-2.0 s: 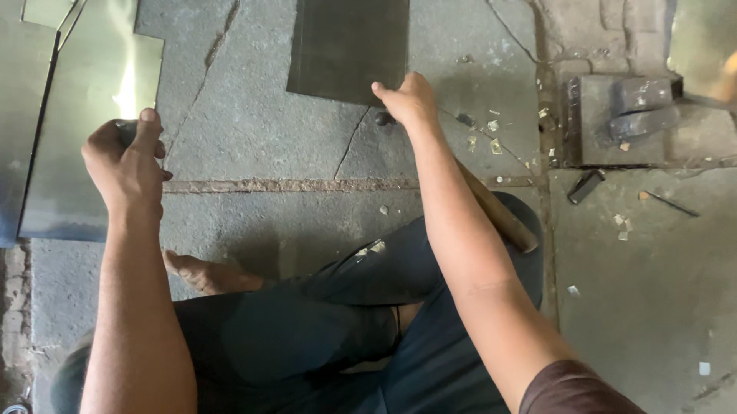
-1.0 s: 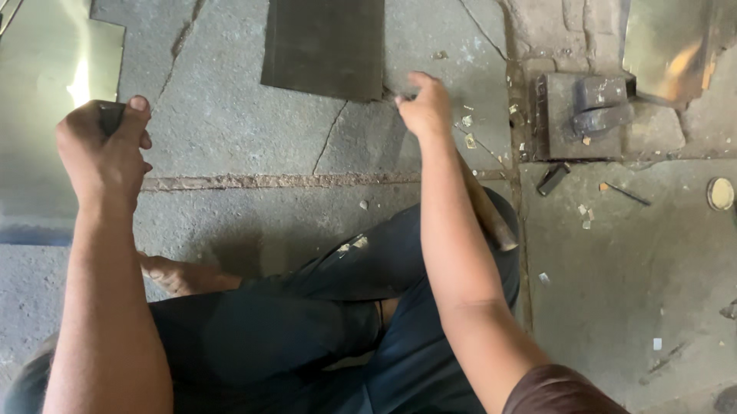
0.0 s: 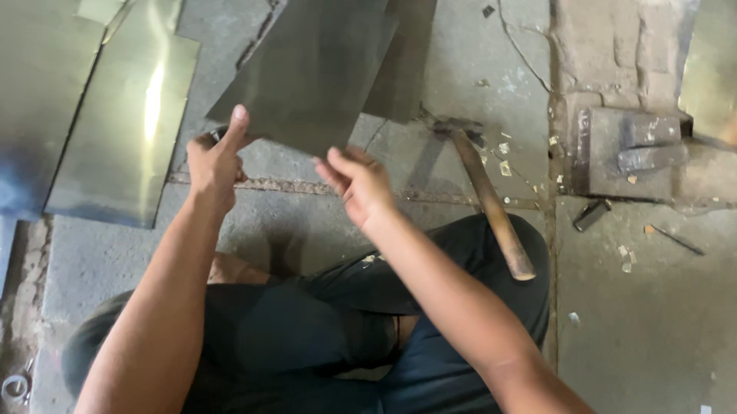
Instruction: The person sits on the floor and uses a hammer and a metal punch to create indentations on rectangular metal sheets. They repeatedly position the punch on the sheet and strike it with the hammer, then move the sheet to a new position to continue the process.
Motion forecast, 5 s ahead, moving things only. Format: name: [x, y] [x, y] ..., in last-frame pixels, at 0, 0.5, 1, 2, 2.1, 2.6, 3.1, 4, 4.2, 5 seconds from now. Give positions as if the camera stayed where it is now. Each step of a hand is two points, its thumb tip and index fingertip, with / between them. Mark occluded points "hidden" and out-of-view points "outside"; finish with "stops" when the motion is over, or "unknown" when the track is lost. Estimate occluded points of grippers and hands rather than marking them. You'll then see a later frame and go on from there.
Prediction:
ball-peen hammer with wooden handle: [483, 190] [483, 190] [480, 188] [349, 179] [348, 178] [351, 180] [331, 179] [369, 178] stops
short steel punch: [217, 137] [171, 166] [214, 160] [258, 117] [258, 118] [261, 118] [269, 121] stops
long notched metal sheet: [311, 69] [190, 93] [196, 124] [187, 143] stops
left hand: [246, 111]/[243, 135] [194, 132]/[198, 152] [242, 140]/[243, 158] [274, 121]/[268, 120] [274, 122]/[267, 120] [275, 122]/[268, 121] [279, 129]/[276, 124] [286, 118]/[282, 117] stops
right hand: [333, 153]/[329, 145] [307, 146]/[297, 135] [463, 187]/[487, 169] [353, 174]/[361, 197] [352, 174]/[360, 197] [354, 174]/[358, 197] [341, 174]/[339, 200] [363, 176]/[368, 199] stops

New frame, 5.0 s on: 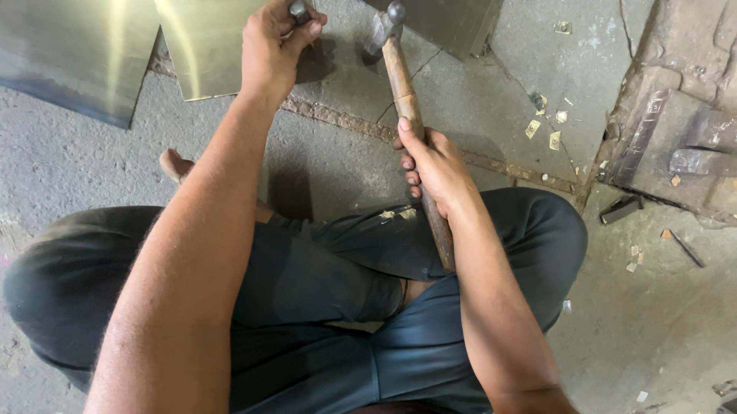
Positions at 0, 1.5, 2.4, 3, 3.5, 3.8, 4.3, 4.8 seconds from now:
ball-peen hammer with wooden handle: [411, 124] [516, 169] stops
short steel punch: [299, 14] [142, 37] outside [284, 69] [235, 62] [204, 58] [133, 49] [349, 96]
long notched metal sheet: [228, 44] [228, 44] outside outside [588, 136] [569, 63] outside outside
left hand: [317, 24]/[313, 17] outside/[167, 23] outside [305, 42]/[300, 66] [614, 236]/[579, 170] [458, 196]/[491, 198] outside/[174, 15] [386, 66]/[401, 100]
right hand: [403, 122]/[399, 148] [347, 93]/[351, 71] [257, 55]/[267, 59] [573, 106]/[546, 115] [550, 159]/[515, 109] [547, 124]/[544, 98] outside outside

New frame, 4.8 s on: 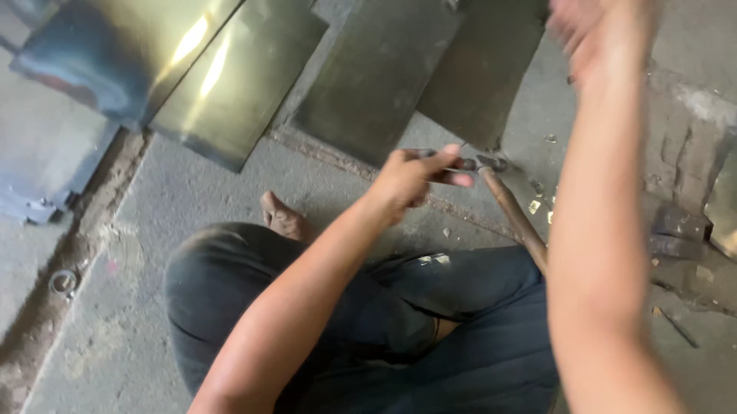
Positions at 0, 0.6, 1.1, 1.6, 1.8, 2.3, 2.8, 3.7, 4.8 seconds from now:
ball-peen hammer with wooden handle: [518, 219] [518, 219] [518, 219] [518, 219] [518, 219] [518, 219] [518, 219] [426, 170] [419, 182]
short steel punch: [426, 155] [329, 59] [320, 76] [321, 80] [322, 77] [322, 75] [326, 77] hidden hidden
left hand: [456, 138]/[457, 162] [344, 71]/[340, 62] [332, 83]/[325, 79] [329, 83]/[324, 80] [330, 83]/[325, 79] [331, 83]/[325, 76] [336, 87]/[329, 80] [329, 74]/[320, 75] [345, 93]/[333, 88]
right hand: [571, 5]/[569, 2] [447, 174]/[452, 163] [438, 173]/[441, 164] [452, 167]/[457, 159] [450, 169]/[456, 161] [456, 169]/[462, 161] [480, 194]/[497, 184] [418, 156]/[413, 181] [411, 171]/[409, 192]

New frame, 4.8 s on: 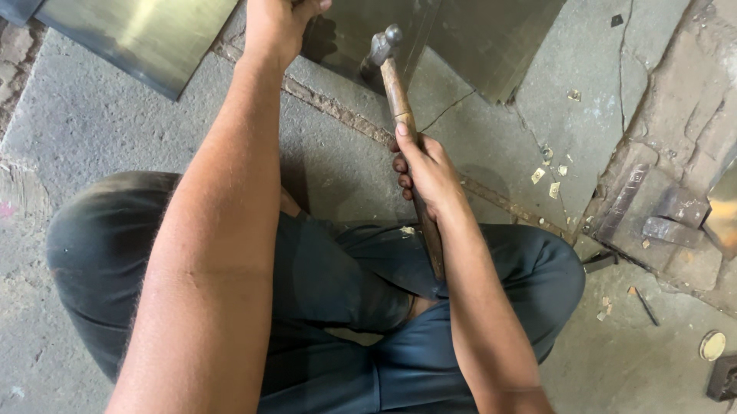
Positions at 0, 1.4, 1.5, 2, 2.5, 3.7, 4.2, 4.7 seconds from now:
ball-peen hammer with wooden handle: [409, 140] [516, 213] [516, 213] [516, 213] [516, 213] [516, 213] [516, 213] [512, 199]
short steel punch: hidden [279, 17] [274, 13] outside outside outside [313, 101] [344, 26]
long notched metal sheet: [363, 37] outside outside outside [142, 1] stops
long notched metal sheet: [493, 41] [493, 41] [493, 41] [493, 41] [517, 1] outside outside [308, 48]
left hand: [326, 4]/outside [307, 32]/[276, 27] [309, 26]/[277, 34] outside outside outside/[333, 32] [345, 97]/[327, 115] [355, 39]/[348, 29]
right hand: [402, 127]/[395, 153] [394, 80]/[411, 83] [395, 76]/[406, 89] [249, 13]/[231, 8] [488, 71]/[494, 86] [406, 116]/[399, 121] [406, 131]/[409, 104] [469, 175]/[495, 169]

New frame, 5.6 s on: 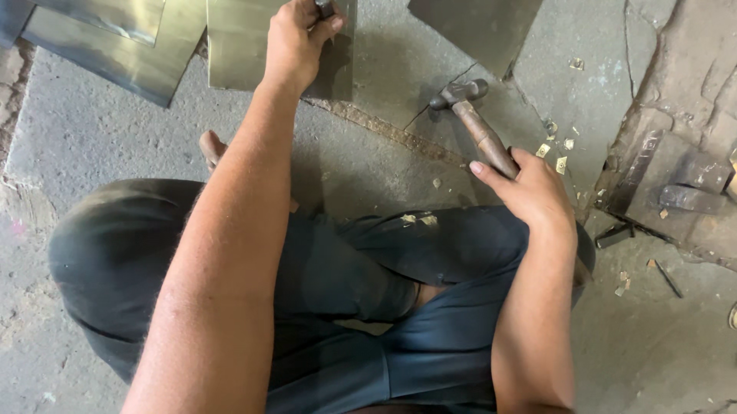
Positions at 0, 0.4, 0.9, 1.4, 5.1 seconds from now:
ball-peen hammer with wooden handle: [507, 173] [506, 171] [414, 113] [444, 141] [434, 141]
short steel punch: [325, 10] [329, 9] [343, 16] [327, 5] hidden
left hand: [337, 25]/[326, 20] [340, 23]/[325, 15] [349, 35]/[332, 24] [347, 7]/[338, 5] unknown
right hand: [475, 167]/[504, 168] [475, 164]/[493, 164] [406, 88]/[395, 121] [435, 126]/[426, 154] [410, 120]/[423, 141]

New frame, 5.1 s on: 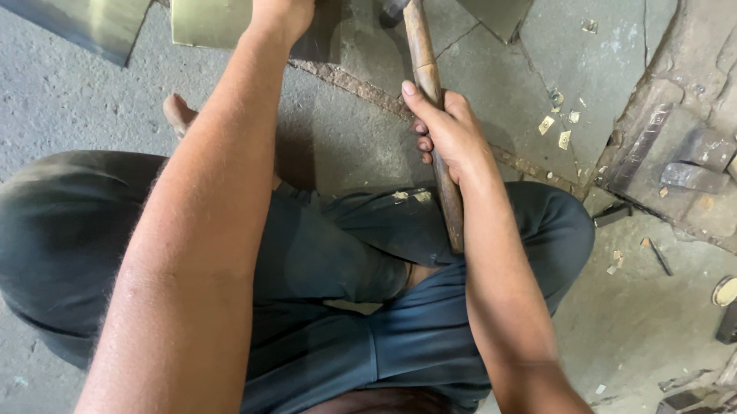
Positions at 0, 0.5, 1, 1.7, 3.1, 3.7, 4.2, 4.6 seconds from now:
ball-peen hammer with wooden handle: [433, 109] [430, 98] [474, 83] [477, 179] stops
short steel punch: hidden hidden hidden hidden hidden outside [335, 14] [323, 5]
long notched metal sheet: [236, 21] [236, 21] [236, 21] outside hidden hidden hidden hidden
right hand: [406, 85]/[419, 110] [417, 67]/[411, 101] [439, 66]/[444, 91] [318, 33]/[331, 61] outside [484, 24]/[494, 47] outside/[511, 27] outside/[515, 19]

